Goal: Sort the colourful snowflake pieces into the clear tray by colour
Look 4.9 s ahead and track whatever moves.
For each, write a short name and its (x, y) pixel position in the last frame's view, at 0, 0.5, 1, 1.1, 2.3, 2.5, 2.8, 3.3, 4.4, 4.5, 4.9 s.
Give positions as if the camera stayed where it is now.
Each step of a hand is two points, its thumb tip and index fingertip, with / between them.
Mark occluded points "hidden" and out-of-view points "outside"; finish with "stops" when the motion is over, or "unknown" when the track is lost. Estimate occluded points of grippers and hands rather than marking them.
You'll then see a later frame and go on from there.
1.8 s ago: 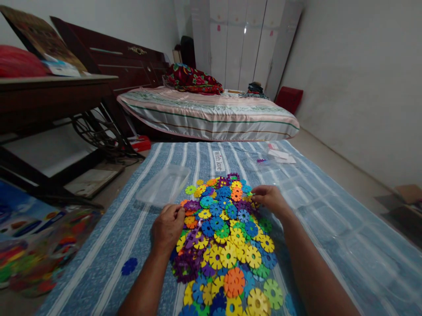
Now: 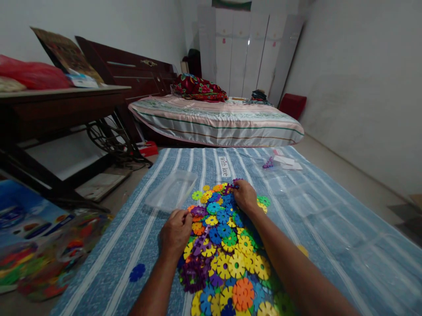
purple snowflake piece: (231, 187) (240, 179) (266, 166) (266, 167) (261, 169) (261, 169) (261, 169) (261, 169) hidden hidden hidden
left hand: (189, 213)/(191, 217) (189, 213)/(191, 217) (189, 213)/(191, 217) (189, 213)/(191, 217) (188, 214)/(190, 217) (189, 214)/(191, 217) (188, 213)/(190, 216) (189, 212)/(189, 214) (266, 167)/(272, 165) unknown
right hand: (235, 189)/(233, 186) (245, 178)/(246, 177) (270, 163)/(268, 161) (272, 162)/(269, 160) unknown

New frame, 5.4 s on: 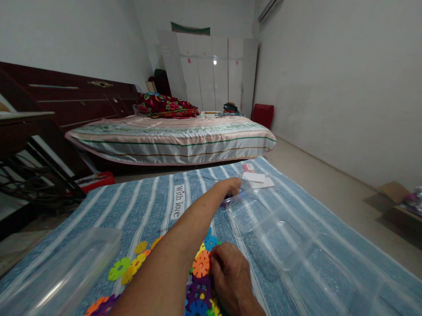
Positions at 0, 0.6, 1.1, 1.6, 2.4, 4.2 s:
light blue snowflake piece: hidden hidden hidden (241, 190) (232, 181) hidden
left hand: (234, 198)/(239, 193) (239, 197)/(242, 195) (239, 200)/(240, 196) (238, 195)/(237, 197) (229, 177)/(231, 183) unknown

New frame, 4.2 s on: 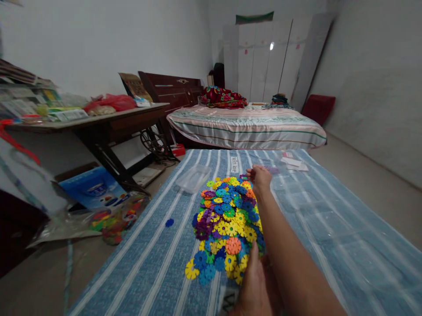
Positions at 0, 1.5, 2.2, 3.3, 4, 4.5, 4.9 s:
bunch of purple snowflake pieces: (204, 227) (204, 227) (205, 217) (207, 219) (210, 214) (209, 216) (208, 212)
left hand: (256, 244)/(271, 243) (227, 221)/(227, 217) (211, 223)/(210, 213) (211, 204)/(209, 208) (214, 214)/(214, 203) (212, 209)/(207, 206) (215, 202)/(208, 206)

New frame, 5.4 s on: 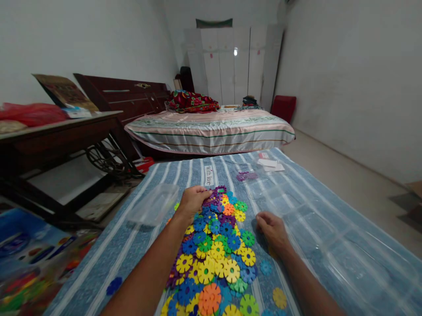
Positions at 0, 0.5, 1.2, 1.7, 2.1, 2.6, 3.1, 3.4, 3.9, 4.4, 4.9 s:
bunch of purple snowflake pieces: (212, 197) (244, 167) (248, 173) stops
blue snowflake piece: hidden hidden hidden hidden hidden hidden hidden hidden hidden (220, 226) (237, 208)
left hand: (216, 191)/(210, 196) (243, 161)/(242, 161) (232, 203)/(231, 207) (225, 231)/(224, 231) (215, 233)/(218, 228) (214, 238)/(217, 225) (214, 234)/(214, 234) (217, 233)/(218, 227) (215, 233)/(213, 229) (215, 240)/(211, 233) (231, 204)/(225, 211)

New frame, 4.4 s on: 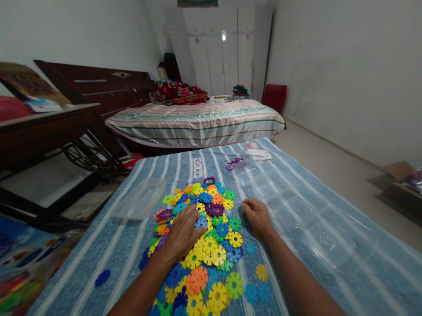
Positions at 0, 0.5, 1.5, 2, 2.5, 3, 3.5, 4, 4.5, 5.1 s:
blue snowflake piece: (200, 216) (211, 197) (239, 181) stops
blue snowflake piece: hidden hidden (209, 200) (217, 186) (256, 175) stops
blue snowflake piece: hidden hidden hidden hidden hidden (205, 201) (203, 202) (221, 181) (253, 172) (253, 172)
left hand: (202, 230)/(199, 224) (216, 195)/(210, 202) (207, 207)/(209, 204) (214, 187)/(214, 193) (217, 187)/(217, 190) (202, 205)/(207, 206) (201, 203)/(205, 205) (220, 180)/(221, 181) (213, 188)/(213, 191) (203, 204)/(205, 207)

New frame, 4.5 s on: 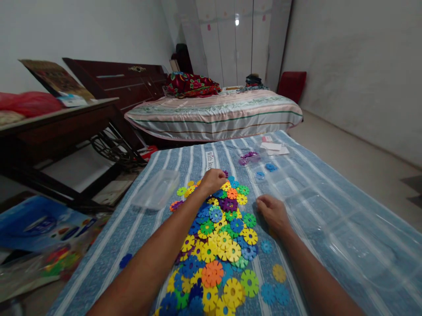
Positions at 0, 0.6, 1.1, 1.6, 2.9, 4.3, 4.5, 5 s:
blue snowflake piece: hidden (217, 197) (215, 194) (241, 172) (270, 160) stops
blue snowflake piece: hidden hidden hidden hidden (206, 196) (259, 166) (261, 173) (261, 173)
left hand: (225, 181)/(226, 184) (216, 197)/(218, 199) (213, 189)/(215, 193) (236, 171)/(241, 175) (216, 219)/(214, 211) (256, 163)/(255, 164) (253, 166)/(252, 165) (213, 199)/(213, 201)

